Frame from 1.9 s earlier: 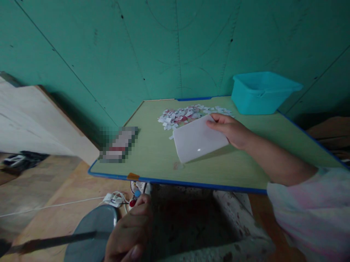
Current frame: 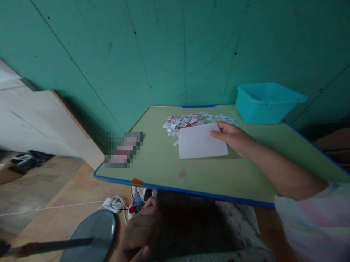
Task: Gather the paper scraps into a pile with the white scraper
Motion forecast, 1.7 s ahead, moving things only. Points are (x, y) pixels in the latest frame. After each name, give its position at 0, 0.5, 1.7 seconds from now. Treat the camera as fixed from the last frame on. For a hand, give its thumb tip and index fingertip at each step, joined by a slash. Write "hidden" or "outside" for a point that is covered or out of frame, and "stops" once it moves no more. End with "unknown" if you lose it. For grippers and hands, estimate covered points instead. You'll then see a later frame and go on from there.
white plastic scraper: (202, 141) (189, 166) (190, 174)
patterned fabric bin: (200, 228) (195, 224) (196, 220)
pinkish paper scrap: (183, 174) (178, 184) hidden
left hand: (150, 256)/(152, 258) (150, 249)/(156, 251) (151, 227)/(151, 230)
right hand: (208, 134)/(207, 131) (199, 162)/(201, 159) (203, 173)/(197, 168)

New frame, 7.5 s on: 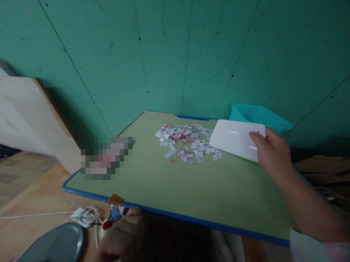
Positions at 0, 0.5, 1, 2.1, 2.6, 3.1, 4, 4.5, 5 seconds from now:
white plastic scraper: (237, 140) (224, 148) (228, 148) (226, 151) (223, 159) (220, 159) (199, 187) (201, 169) (206, 151)
patterned fabric bin: (180, 242) (182, 246) (182, 245) hidden (184, 251) (183, 250) outside outside outside
pale paper scrap: hidden hidden hidden hidden hidden (186, 195) (188, 211) hidden hidden
left hand: outside/(138, 259) outside outside unknown
right hand: (251, 133)/(249, 136) (236, 141)/(238, 147) (239, 140)/(237, 144) (235, 142)/(233, 145) (230, 146)/(227, 147) (225, 149)/(222, 149) (215, 186)/(215, 186) (218, 172)/(215, 170) (220, 147)/(218, 148)

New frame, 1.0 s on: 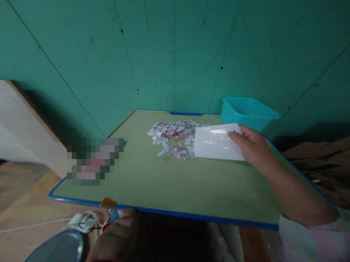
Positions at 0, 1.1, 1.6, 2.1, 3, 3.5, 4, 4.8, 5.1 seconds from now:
white plastic scraper: (219, 142) (217, 145) (215, 153) (212, 153) (192, 183) (193, 165) (197, 147) (189, 154) (182, 148)
patterned fabric bin: (178, 241) hidden (178, 247) (178, 245) (186, 258) outside outside (179, 261) (178, 259)
pale paper scrap: hidden hidden hidden (179, 191) (182, 207) hidden hidden hidden hidden
pinkish paper scrap: (167, 158) (167, 158) (167, 158) (167, 158) (167, 158) (167, 158) (167, 158) (159, 174) (159, 177)
right hand: (229, 132)/(227, 137) (225, 136)/(223, 138) (220, 140)/(218, 141) (216, 143)/(213, 143) (207, 181)/(208, 180) (210, 166)/(207, 164) (211, 141)/(209, 142) (196, 138)/(198, 144) (192, 141)/(191, 144)

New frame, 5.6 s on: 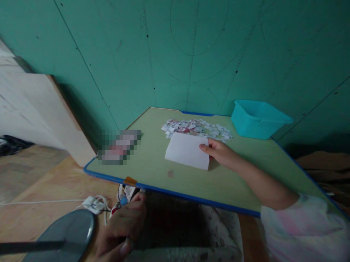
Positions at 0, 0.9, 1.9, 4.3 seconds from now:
white plastic scraper: (188, 151) (188, 159) (185, 163) (225, 145)
pinkish paper scrap: (171, 173) (170, 178) (169, 185) hidden
left hand: (126, 250)/(136, 244) (128, 248)/(133, 250) (124, 238)/(139, 224) unknown
right hand: (198, 146)/(196, 147) (198, 151)/(195, 152) (196, 158)/(196, 161) (231, 134)/(228, 135)

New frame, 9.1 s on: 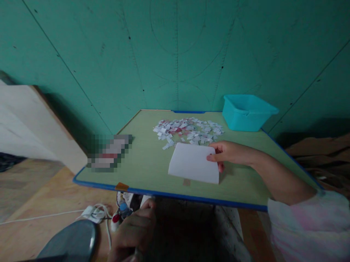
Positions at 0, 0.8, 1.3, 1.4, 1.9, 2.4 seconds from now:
white plastic scraper: (194, 162) (190, 169) (189, 168) (188, 171) (187, 175) (190, 157)
pinkish paper scrap: (186, 182) (185, 191) (186, 191) (185, 191) (185, 196) hidden
right hand: (206, 161)/(207, 160) (202, 167)/(202, 167) (202, 166)/(202, 166) (201, 168)/(201, 169) (200, 172)/(201, 173) (204, 151)/(202, 153)

